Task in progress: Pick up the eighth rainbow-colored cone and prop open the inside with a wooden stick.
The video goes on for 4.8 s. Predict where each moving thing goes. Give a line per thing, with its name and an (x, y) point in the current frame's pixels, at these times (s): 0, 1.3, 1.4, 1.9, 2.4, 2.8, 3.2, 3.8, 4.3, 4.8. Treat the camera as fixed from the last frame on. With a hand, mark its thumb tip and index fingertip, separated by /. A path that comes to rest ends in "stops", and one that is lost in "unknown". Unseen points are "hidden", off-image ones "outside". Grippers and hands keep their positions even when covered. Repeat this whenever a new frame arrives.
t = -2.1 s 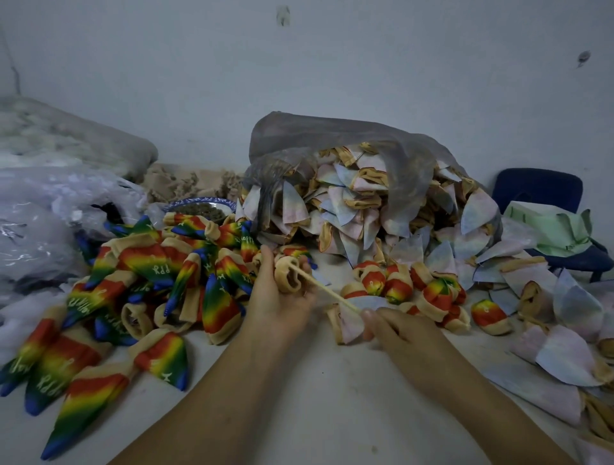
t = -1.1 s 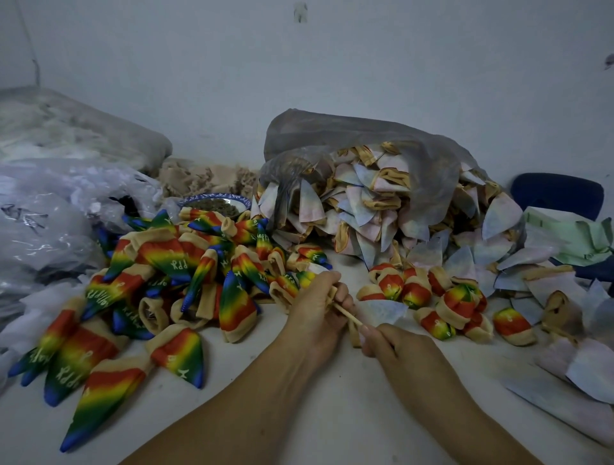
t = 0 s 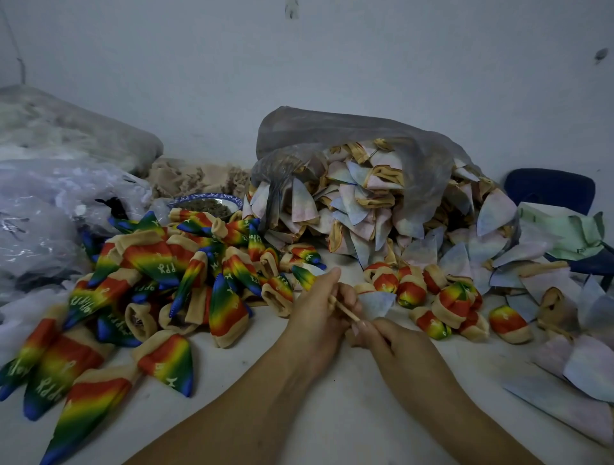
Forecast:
wooden stick: (345, 310) (379, 301) (377, 304) (346, 309) (364, 307) (342, 313) (354, 306) (368, 309) (382, 310) (362, 308)
rainbow fabric cone: (311, 282) (330, 286) (329, 285) (308, 272) (319, 286) (309, 275) (316, 281) (330, 291) (333, 295) (320, 279)
left hand: (341, 269)/(345, 298) (353, 252)/(330, 270) (348, 256)/(347, 281) (328, 263)/(325, 291) (329, 261)/(332, 287) (330, 267)/(326, 295) (303, 250)/(341, 280) (337, 273)/(345, 296) (350, 258)/(376, 307) (335, 256)/(349, 298)
right hand: (360, 322)/(349, 339) (403, 314)/(393, 313) (398, 318)/(384, 319) (359, 323)/(349, 344) (396, 315)/(376, 320) (352, 323)/(346, 358) (374, 317)/(376, 347) (385, 323)/(370, 337) (393, 326)/(391, 336) (373, 323)/(366, 333)

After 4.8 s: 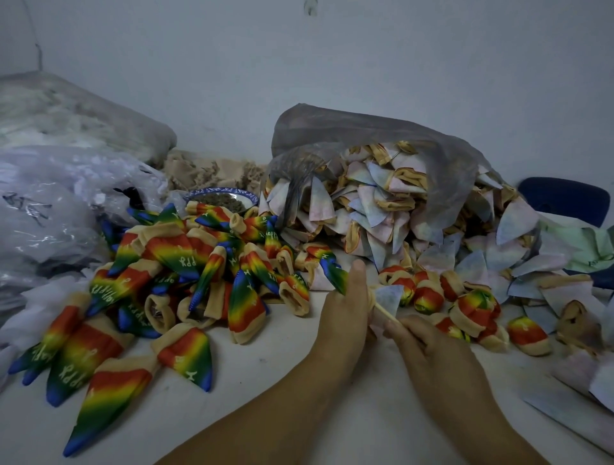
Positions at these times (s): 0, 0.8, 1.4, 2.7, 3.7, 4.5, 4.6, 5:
wooden stick: (384, 312) (399, 294) (409, 298) (423, 291) (441, 274) (463, 259) (474, 266) (475, 269)
rainbow fabric cone: (341, 280) (365, 266) (366, 274) (378, 287) (401, 296) (391, 297) (397, 297) (392, 280)
left hand: (357, 258)/(369, 301) (350, 264)/(365, 271) (360, 266)/(371, 267) (392, 290)/(396, 308) (407, 286)/(413, 284) (385, 275)/(390, 297) (390, 277)/(394, 300) (394, 283)/(392, 278)
right hand: (397, 328)/(385, 337) (412, 309)/(404, 303) (417, 311)/(420, 319) (445, 298)/(440, 296) (427, 297)/(412, 305) (419, 288)/(405, 305) (422, 287)/(408, 309) (421, 289)/(409, 301)

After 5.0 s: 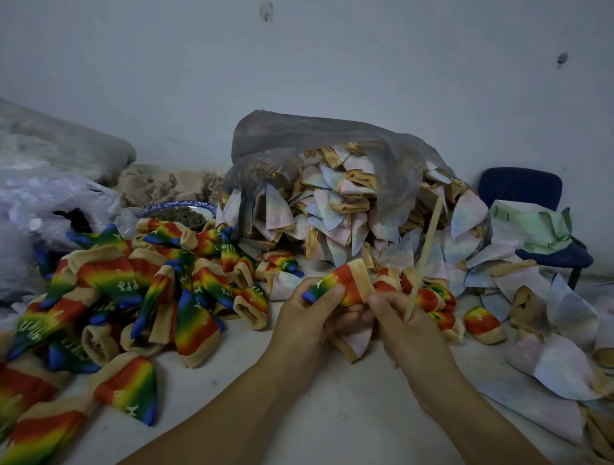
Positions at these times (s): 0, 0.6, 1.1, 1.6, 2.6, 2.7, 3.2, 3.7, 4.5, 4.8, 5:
wooden stick: (421, 267) (403, 272) (433, 267) (412, 270) (438, 266) (439, 267) (389, 291) (438, 264) (392, 285) (336, 309) (357, 298)
rainbow fabric cone: (343, 285) (350, 293) (366, 298) (361, 306) (364, 312) (367, 306) (371, 326) (306, 253) (202, 272) stops
rainbow fabric cone with pale lining: (353, 338) (353, 338) (353, 338) (353, 338) (353, 338) (353, 338) (353, 338) (353, 338) (352, 310) (347, 309) (358, 301)
left hand: (344, 288)/(345, 282) (340, 285)/(339, 302) (362, 303)/(366, 289) (369, 307)/(355, 316) (354, 292)/(358, 301) (353, 290)/(356, 293) (370, 300)/(365, 344) (296, 248)/(337, 268) (333, 281)/(353, 285) (332, 280)/(349, 293) (345, 287)/(364, 307)
right hand: (372, 291)/(362, 304) (365, 300)/(360, 289) (382, 292)/(366, 301) (367, 306)/(364, 294) (383, 299)/(371, 297) (383, 294)/(368, 284) (384, 302)/(371, 326) (408, 287)/(402, 333) (383, 302)/(368, 311) (351, 325)/(340, 303) (366, 308)/(350, 305)

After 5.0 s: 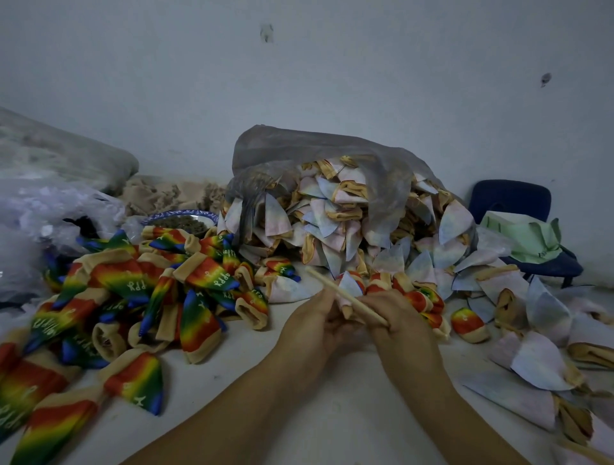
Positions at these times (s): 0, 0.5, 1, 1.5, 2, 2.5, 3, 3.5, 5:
wooden stick: (350, 298) (364, 279) (374, 273) (420, 259) (396, 265) (382, 272) (378, 277) (426, 262) (401, 274)
rainbow fabric cone with pale lining: (348, 296) (357, 300) (367, 302) (372, 307) (372, 311) (348, 308) (343, 310) (352, 302) (339, 302)
left hand: (339, 288)/(356, 307) (353, 296)/(363, 286) (349, 294)/(361, 288) (361, 289)/(377, 293) (361, 293)/(376, 300) (335, 281)/(354, 288) (334, 279)/(356, 294) (340, 278)/(354, 291) (367, 297)/(351, 310)
right hand: (358, 308)/(343, 304) (363, 296)/(356, 313) (379, 293)/(375, 311) (387, 283)/(369, 299) (391, 285)/(372, 307) (361, 299)/(351, 303) (350, 309)/(350, 308) (366, 299)/(362, 303) (363, 298)/(362, 322)

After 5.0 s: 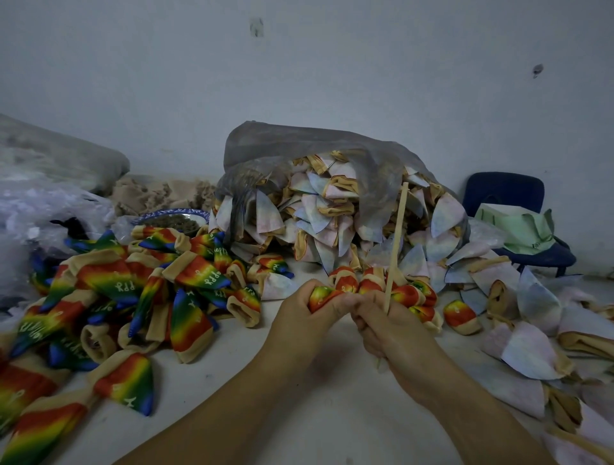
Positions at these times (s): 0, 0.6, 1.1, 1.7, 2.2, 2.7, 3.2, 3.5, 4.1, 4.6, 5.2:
wooden stick: (391, 268) (380, 264) (380, 265) (392, 258) (415, 251) (360, 263) (345, 277) (347, 281) (363, 273) (331, 291) (325, 289)
rainbow fabric cone with pale lining: (326, 299) (339, 309) (334, 310) (354, 300) (359, 298) (349, 298) (347, 306) (351, 311) (347, 316) (324, 310) (334, 314)
left hand: (357, 293)/(342, 306) (352, 296)/(348, 307) (332, 286)/(344, 295) (351, 298)/(359, 304) (342, 286)/(353, 292) (344, 291)/(354, 294) (349, 301)/(355, 303) (342, 295)/(343, 308) (368, 325)/(369, 285) (335, 286)/(345, 293) (324, 277)/(357, 308)
right hand: (354, 293)/(353, 318) (358, 294)/(352, 306) (352, 298)/(344, 312) (358, 291)/(361, 293) (374, 281)/(367, 288) (351, 290)/(355, 293) (353, 303)/(360, 314) (355, 302)/(360, 314) (355, 297)/(352, 312) (336, 310)/(333, 307) (335, 317)/(337, 314)

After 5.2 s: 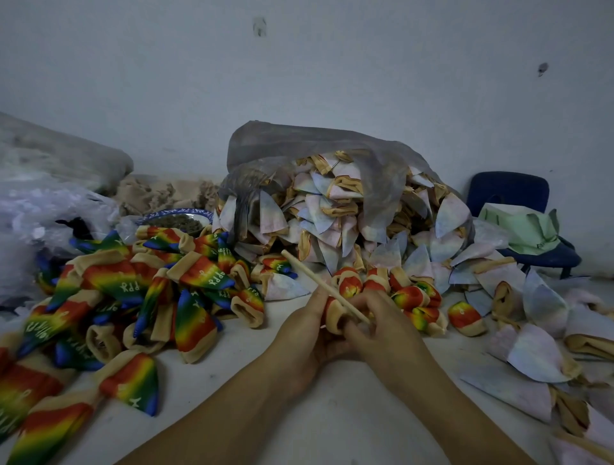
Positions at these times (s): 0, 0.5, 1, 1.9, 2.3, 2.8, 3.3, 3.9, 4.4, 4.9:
wooden stick: (329, 290) (350, 265) (322, 315) (316, 316) (318, 317) (312, 315) (321, 312) (333, 318) (318, 317) (333, 324)
rainbow fabric cone with pale lining: (338, 314) (310, 297) (277, 295) (280, 299) (285, 297) (272, 293) (287, 295) (291, 298) (286, 288) (286, 303)
left hand: (328, 278)/(361, 309) (308, 271)/(334, 290) (282, 273)/(301, 268) (290, 266)/(297, 284) (294, 266)/(300, 284) (280, 267)/(297, 273) (295, 267)/(310, 281) (308, 273)/(328, 291) (313, 270)/(314, 303) (324, 291)/(309, 325)
right hand: (339, 317)/(341, 314) (354, 294)/(360, 318) (350, 320)/(377, 348) (337, 321)/(353, 344) (334, 324)/(335, 343) (337, 324)/(341, 348) (335, 321)/(339, 344) (353, 326)/(370, 346) (326, 325)/(332, 356) (351, 331)/(356, 342)

